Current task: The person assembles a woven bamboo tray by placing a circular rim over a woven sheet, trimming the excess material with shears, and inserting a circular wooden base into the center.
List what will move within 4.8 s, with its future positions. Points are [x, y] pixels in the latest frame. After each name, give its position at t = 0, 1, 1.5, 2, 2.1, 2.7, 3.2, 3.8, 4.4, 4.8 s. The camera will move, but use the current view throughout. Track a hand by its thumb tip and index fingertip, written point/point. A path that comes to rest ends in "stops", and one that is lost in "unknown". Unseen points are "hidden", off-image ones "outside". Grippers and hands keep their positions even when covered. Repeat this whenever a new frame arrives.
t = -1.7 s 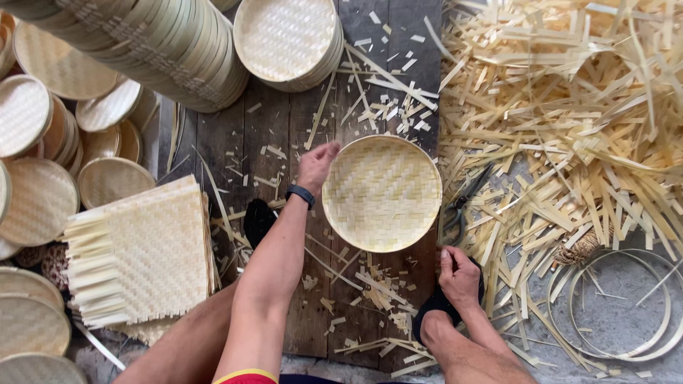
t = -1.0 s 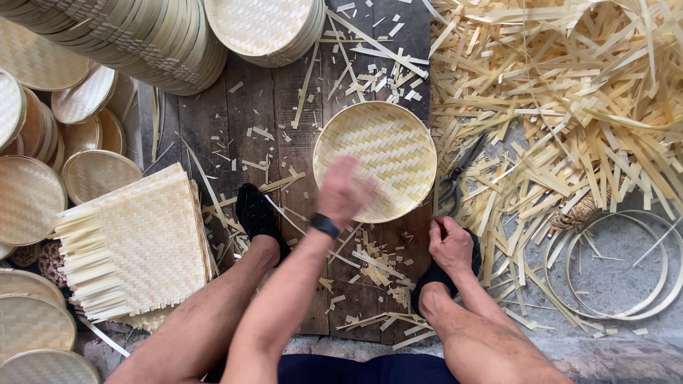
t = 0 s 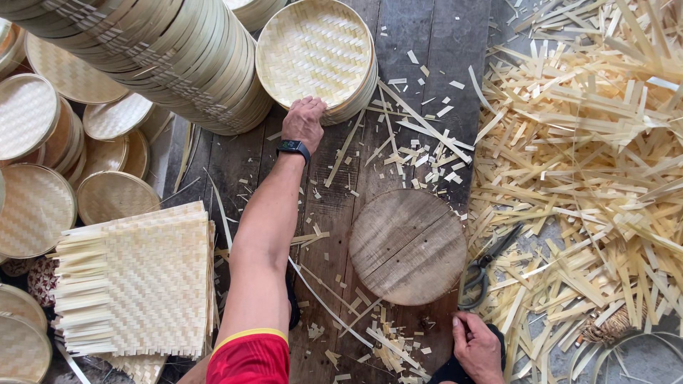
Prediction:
round woven bamboo tray: [315, 55] [328, 95] stops
woven bamboo sheet: [139, 282] [119, 306] [126, 300] [283, 257] [372, 265] [409, 247] [413, 270] [402, 262] [437, 281] [437, 281]
bamboo rim hoop: [635, 368] [635, 368] [635, 368] [635, 368] [635, 368] [635, 368] [635, 368] [635, 368] outside outside
left hand: [313, 115]/[324, 104] [190, 285]/[184, 291] [157, 269]/[155, 269] [305, 325]/[307, 327] [372, 364]/[382, 344] [351, 252]/[343, 243] [358, 280]/[352, 274] [359, 281]/[351, 267] [401, 283]/[393, 262] [459, 288]/[482, 291]
right hand: [455, 320]/[456, 314] [449, 321]/[453, 316] [454, 324]/[457, 318] [468, 313]/[458, 306] [496, 311]/[465, 302] [468, 288]/[473, 281] [475, 316]/[474, 313] [566, 358]/[582, 360] outside outside

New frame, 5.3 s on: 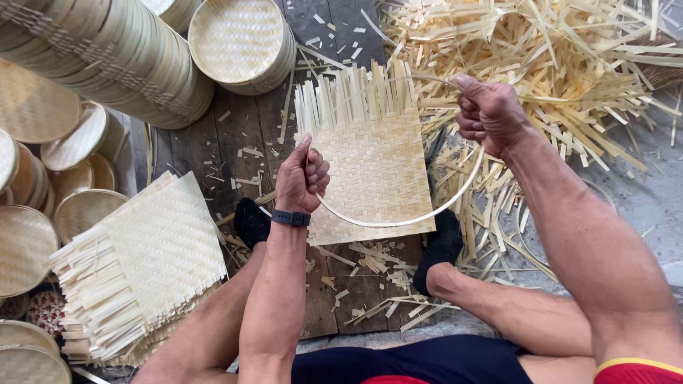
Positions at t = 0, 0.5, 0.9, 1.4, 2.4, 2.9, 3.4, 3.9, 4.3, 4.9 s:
bamboo rim hoop: [395, 153] [388, 136] [392, 178] [402, 209] [358, 134] [361, 153] [359, 160] [363, 181] stops
left hand: [303, 136]/[309, 158] [293, 135]/[315, 142] [324, 148]/[341, 140] [326, 123]/[339, 171] [276, 122]/[288, 139] [290, 127]/[296, 148] [305, 156]/[301, 152] [316, 187]/[310, 178] [314, 184]/[309, 180] [313, 189]/[307, 187]
right hand: [457, 79]/[470, 107] [459, 64]/[471, 98] [361, 138]/[368, 109] [345, 162]/[354, 160] [434, 101]/[420, 128] [431, 108]/[425, 134] [418, 139]/[419, 136] [409, 167]/[412, 161] [409, 168]/[413, 163] [408, 172]/[413, 167]

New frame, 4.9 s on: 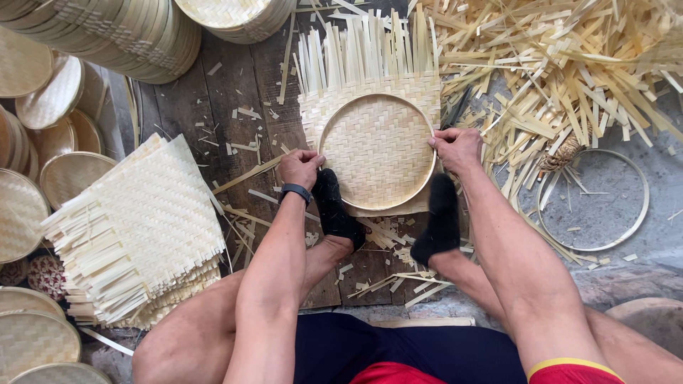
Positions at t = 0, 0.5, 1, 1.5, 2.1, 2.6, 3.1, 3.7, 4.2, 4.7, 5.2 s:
woven bamboo sheet: [374, 141] [377, 128] [390, 126] [394, 141] [390, 142] [382, 152] [367, 164] [374, 163] [355, 182] [378, 203] [355, 117]
bamboo rim hoop: [377, 151] [383, 156] [383, 156] [385, 152] [381, 148] [379, 155] [366, 167] [374, 165] [375, 154] [376, 158] [373, 160]
metal shears: [452, 115] [452, 115] [452, 115] [452, 115] [452, 115] [452, 115] [452, 115] [452, 115] [452, 115] [438, 144] [450, 152]
left hand: [322, 157]/[315, 155] [351, 116]/[341, 108] [378, 94]/[377, 93] [382, 83]/[380, 85] [381, 80]/[370, 94] [358, 91]/[345, 104] [303, 117]/[304, 124] [313, 151]/[320, 158] [295, 133]/[323, 139] [414, 183]/[361, 126] [399, 194]/[379, 124]
right hand: [432, 140]/[438, 134] [377, 218]/[366, 157] [361, 211]/[360, 168] [400, 96]/[402, 80] [424, 77]/[433, 91] [420, 87]/[417, 120] [460, 103]/[454, 112] [422, 169]/[435, 164] [450, 127]/[439, 129] [435, 167]/[445, 168] [453, 182]/[459, 180]

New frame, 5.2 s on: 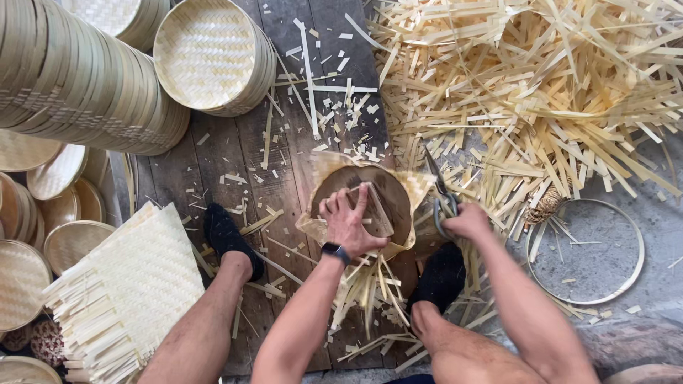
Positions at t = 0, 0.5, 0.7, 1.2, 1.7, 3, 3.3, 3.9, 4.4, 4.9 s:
woven bamboo sheet: [341, 171] [318, 234] [318, 230] [318, 223] [322, 215] [323, 186] [352, 173] [352, 147] [350, 158] [318, 183]
bamboo rim hoop: [361, 211] [361, 210] [363, 209] [367, 214] [369, 216] [367, 227] [377, 225] [367, 204] [363, 210] [367, 209]
round wooden base: [361, 210] [361, 210] [363, 209] [367, 214] [369, 216] [367, 227] [377, 225] [367, 203] [362, 209] [367, 209]
metal shears: [442, 194] [453, 197] [418, 206] [429, 204] [437, 197] [427, 191] [438, 195] [436, 187] [435, 181] [425, 175]
left hand: [386, 247]/[361, 182] [387, 226]/[341, 186] [386, 231]/[344, 186] [388, 232]/[362, 184] [381, 243]/[373, 186] [385, 240]/[341, 189] [389, 248]/[363, 187] [401, 197]/[328, 177] [390, 223]/[345, 173] [385, 243]/[370, 176]
right hand: [446, 226]/[453, 222] [417, 212]/[417, 225] [409, 227]/[414, 231] [439, 222]/[453, 210] [451, 199]/[465, 201] [443, 213]/[454, 195] [446, 210]/[453, 192] [479, 174]/[473, 161] [448, 189]/[460, 179] [450, 189]/[449, 177]

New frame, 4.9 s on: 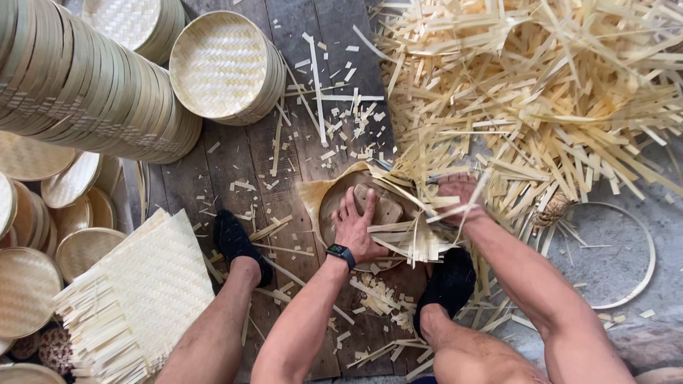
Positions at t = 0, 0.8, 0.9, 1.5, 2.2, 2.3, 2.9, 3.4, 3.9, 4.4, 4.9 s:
woven bamboo sheet: [322, 194] [341, 162] [341, 162] [379, 163] hidden hidden hidden hidden hidden hidden hidden
round wooden base: [369, 219] [360, 216] [360, 217] [364, 220] [369, 221] [364, 221] [358, 225] [358, 225] [358, 225] [368, 234] [370, 230]
metal shears: [425, 186] [422, 187] [422, 187] [420, 188] [413, 185] [420, 189] [458, 154] [485, 191] stops
frayed woven bamboo offcut: hidden hidden hidden hidden [425, 235] [426, 235] [428, 208] [387, 255] [457, 79] [437, 85] [437, 85]
left hand: [386, 251]/[370, 186] [393, 214]/[328, 190] [391, 220]/[329, 192] [385, 244]/[355, 185] [367, 262]/[388, 198] [363, 264]/[384, 200] [374, 283]/[354, 246] [347, 287]/[354, 282] [408, 115]/[387, 107] [392, 186]/[383, 180] [331, 201]/[325, 203]
right hand: [449, 199]/[448, 187] [444, 195]/[453, 192] [439, 196]/[446, 190] [437, 195]/[443, 195] [437, 190]/[441, 192] [447, 196]/[450, 199] [458, 162]/[464, 171] [483, 224]/[502, 212] [416, 222]/[419, 219] [412, 223]/[415, 227] [413, 237]/[416, 240]

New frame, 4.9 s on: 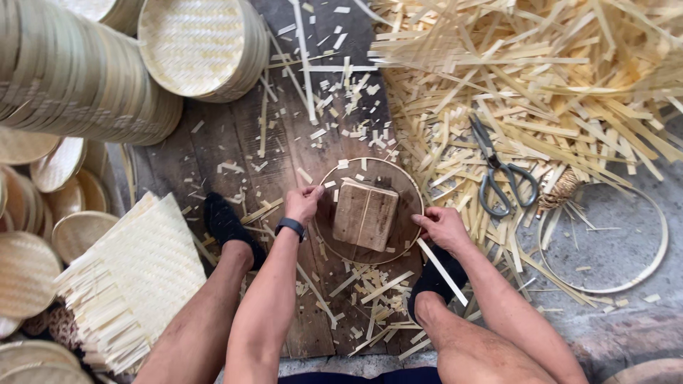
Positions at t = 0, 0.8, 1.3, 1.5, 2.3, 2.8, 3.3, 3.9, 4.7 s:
woven bamboo sheet: hidden hidden hidden hidden [357, 177] [307, 186] [346, 200] [235, 40] [180, 20]
bamboo rim hoop: [369, 210] [372, 201] [372, 200] [364, 200] [358, 173] [308, 186] [347, 199] [235, 40] [180, 20]
round wooden base: [368, 211] [372, 201] [372, 199] [364, 199] [389, 201] [389, 185] [382, 187] stops
left hand: [325, 183]/[319, 184] [338, 231]/[344, 232] [357, 241]/[357, 243] [339, 238]/[335, 228] [329, 187]/[328, 165] [235, 159]/[251, 168] [364, 184]/[359, 168] [242, 116]/[253, 102] [212, 98]/[196, 73]
right hand: [413, 218]/[417, 221] [413, 223]/[413, 227] [411, 227]/[411, 222] [406, 221]/[425, 202] [398, 211]/[387, 192] [406, 227]/[393, 216] [435, 247]/[436, 225] [441, 236]/[441, 226] [440, 232]/[442, 220]

